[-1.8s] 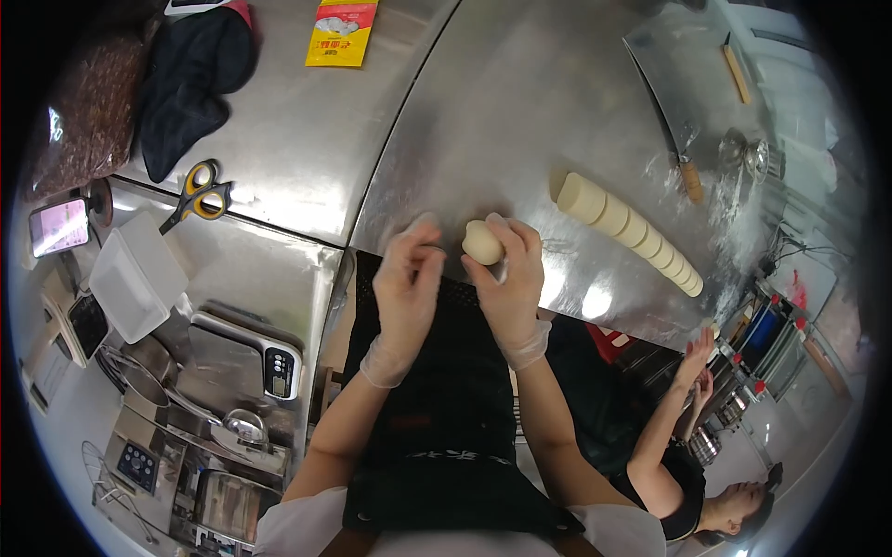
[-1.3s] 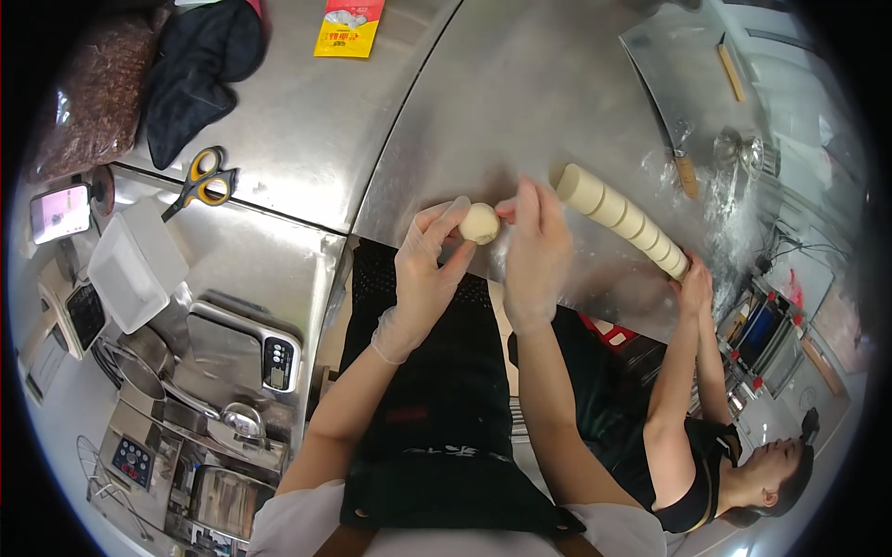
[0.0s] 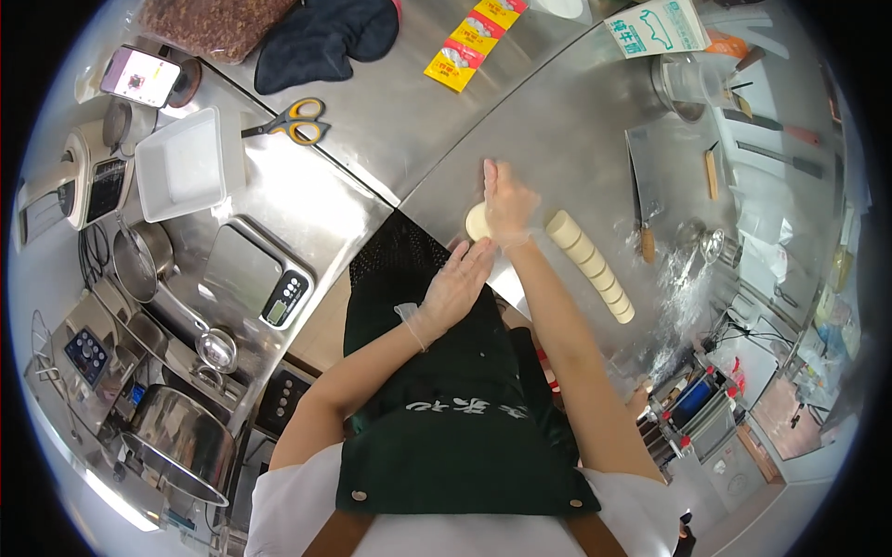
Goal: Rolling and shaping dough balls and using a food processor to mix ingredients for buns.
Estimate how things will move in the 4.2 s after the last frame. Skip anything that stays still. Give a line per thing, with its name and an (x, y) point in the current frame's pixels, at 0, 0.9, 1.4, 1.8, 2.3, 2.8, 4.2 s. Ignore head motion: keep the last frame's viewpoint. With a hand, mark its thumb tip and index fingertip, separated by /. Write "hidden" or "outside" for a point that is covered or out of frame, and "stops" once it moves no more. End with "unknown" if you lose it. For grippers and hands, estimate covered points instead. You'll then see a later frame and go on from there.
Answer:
left hand: (478, 279)/(490, 253) (478, 274)/(492, 248) (460, 221)/(463, 208) (478, 241)/(486, 229) (484, 222)/(493, 219) (456, 234)/(483, 214) (480, 227)/(479, 214)
right hand: (482, 166)/(492, 177) (460, 162)/(473, 168) (503, 176)/(494, 178) (501, 187)/(507, 184) (523, 213)/(513, 209) (497, 202)/(507, 193) (475, 169)/(484, 188)

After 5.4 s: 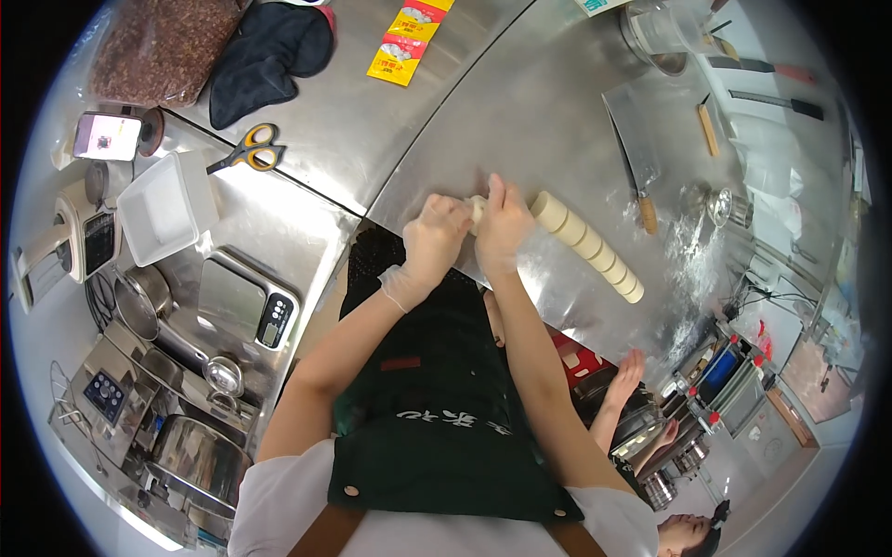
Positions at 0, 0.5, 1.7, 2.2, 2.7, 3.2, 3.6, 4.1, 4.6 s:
round dough ball: (477, 212) (479, 222) (464, 225) (461, 231) (467, 201) (463, 226) (472, 234) (484, 247) (501, 265)
left hand: (466, 223)/(469, 211) (466, 242)/(477, 223) (452, 234)/(472, 207) (449, 249)/(470, 216) (456, 214)/(472, 181) (451, 240)/(471, 211) (468, 236)/(487, 206) (504, 244)/(478, 203) (527, 275)/(524, 219)
right hand: (493, 180)/(495, 190) (501, 200)/(500, 204) (492, 191)/(485, 198) (489, 202)/(487, 210) (493, 176)/(494, 182) (486, 198)/(484, 208) (514, 239)/(514, 233) (515, 257)/(503, 218) (549, 249)/(506, 207)

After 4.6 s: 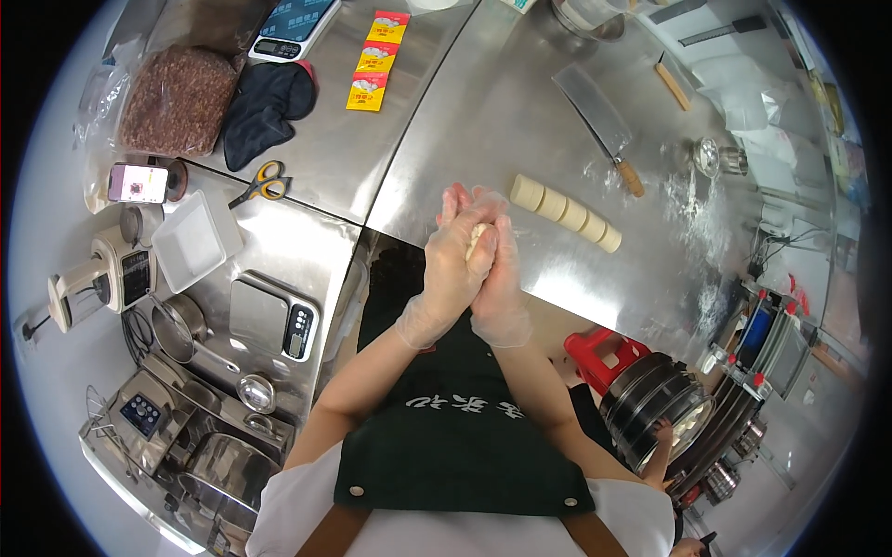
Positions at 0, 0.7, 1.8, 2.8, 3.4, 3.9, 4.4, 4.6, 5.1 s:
round dough ball: (477, 238) (485, 243) (487, 250) (492, 240) (480, 247) (467, 262) (451, 226) (445, 213) (448, 211)
left hand: (500, 242)/(486, 194) (505, 249)/(500, 190) (508, 247)/(502, 194) (512, 259)/(504, 175) (499, 268)/(496, 184) (478, 250)/(485, 210) (389, 220)/(385, 174) (394, 217)/(420, 181) (438, 218)/(449, 175)
right hand: (516, 216)/(474, 191) (506, 203)/(449, 203) (536, 221)/(489, 182) (536, 213)/(486, 186) (493, 217)/(458, 201) (496, 236)/(472, 214) (437, 206)/(466, 172) (440, 212)/(479, 180) (464, 224)/(480, 191)

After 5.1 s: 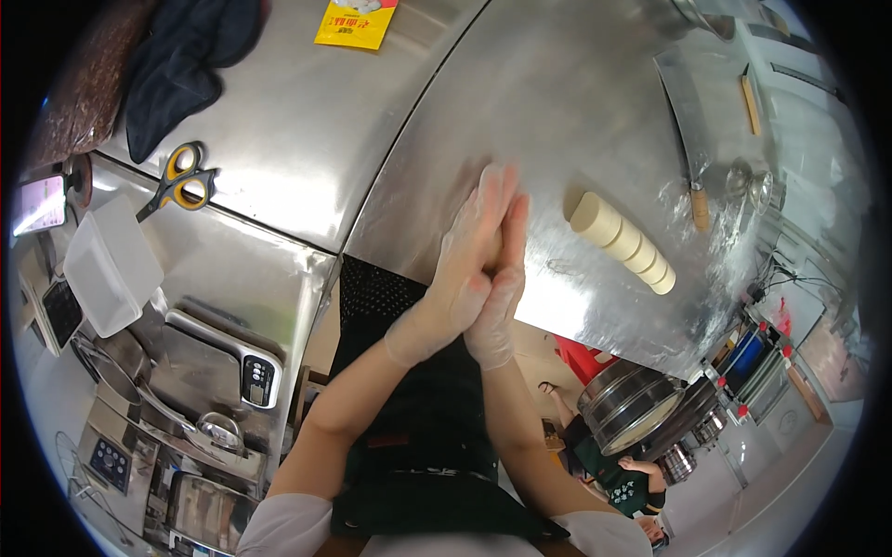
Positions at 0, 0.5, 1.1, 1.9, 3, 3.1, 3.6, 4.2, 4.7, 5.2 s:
left hand: (487, 284)/(487, 172) (495, 263)/(480, 157) (502, 264)/(479, 168) (489, 251)/(469, 158) (500, 236)/(469, 144) (494, 269)/(481, 178) (476, 246)/(450, 146) (492, 267)/(465, 177) (506, 238)/(487, 146) (436, 196)/(437, 156)
right hand: (519, 282)/(527, 201) (533, 264)/(538, 181) (528, 261)/(539, 166) (522, 260)/(524, 179) (505, 267)/(509, 181) (526, 263)/(527, 160) (517, 266)/(520, 181) (532, 255)/(531, 160) (518, 253)/(524, 180) (465, 263)/(481, 217)

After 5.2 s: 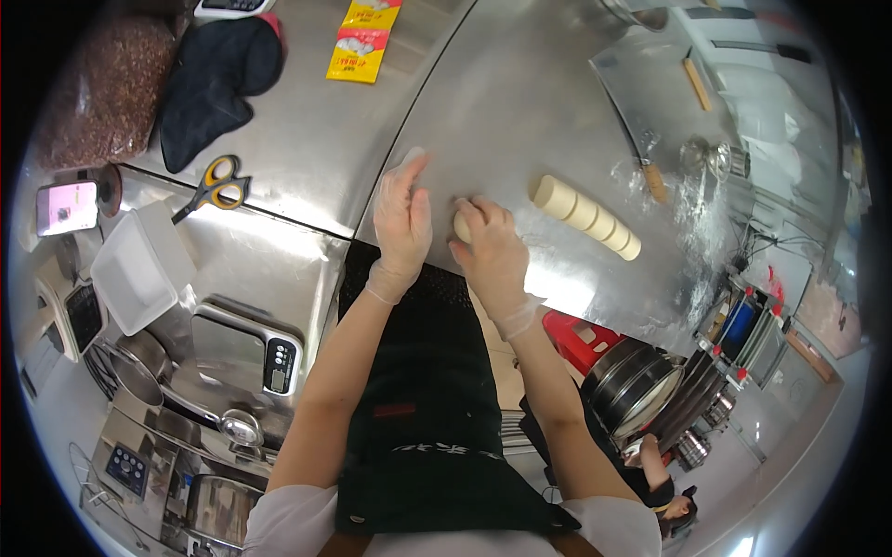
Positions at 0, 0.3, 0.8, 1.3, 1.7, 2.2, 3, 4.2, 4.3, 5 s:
round dough ball: (468, 224) (530, 252) (672, 331) (669, 316) (677, 319) stops
left hand: (425, 190)/(424, 159) (420, 179)/(419, 154) (366, 192)/(357, 168) (380, 242)/(364, 218) (567, 228)/(598, 191) (561, 287)/(579, 284) (542, 447)/(545, 447) (513, 362)/(532, 347) (523, 287)/(557, 262) outside
right hand: (454, 246)/(463, 207) (525, 258)/(521, 224) (667, 322)/(677, 323) (658, 318)/(673, 323) (597, 258)/(627, 232) (554, 333)/(584, 318) (434, 461)/(429, 459) (522, 431)/(528, 422) (531, 427)/(537, 417) (524, 405)/(527, 398)

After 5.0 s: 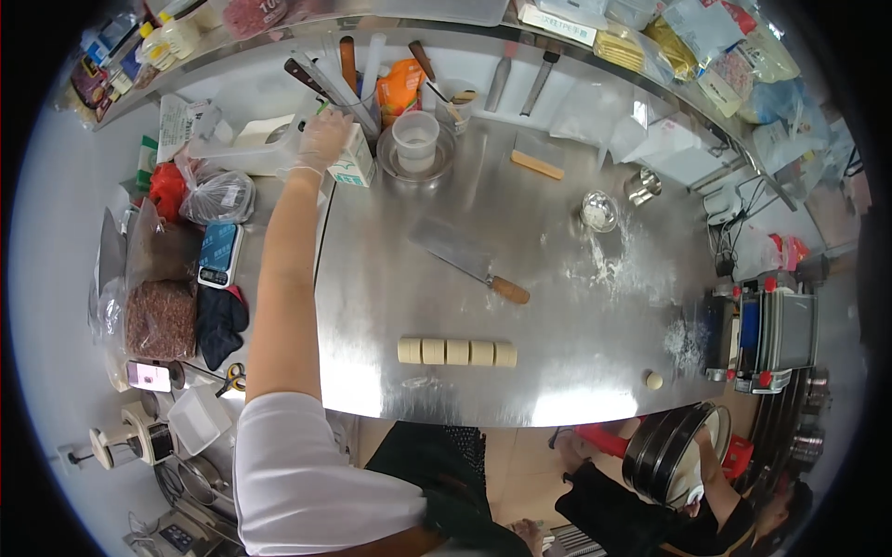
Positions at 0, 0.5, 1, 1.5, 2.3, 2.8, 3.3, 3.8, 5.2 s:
white and teal milk carton: (348, 155) (445, 305) outside outside outside outside (718, 541) (736, 519) (738, 515)
left hand: (341, 136)/(346, 124) (401, 311)/(443, 270) outside outside outside outside (720, 544)/(723, 540) (735, 516)/(738, 513) (729, 518)/(725, 514)
right hand: (522, 512)/(530, 506) (507, 527)/(520, 515) outside outside outside outside (716, 545)/(718, 546) (738, 524)/(739, 526) (737, 513)/(736, 522)

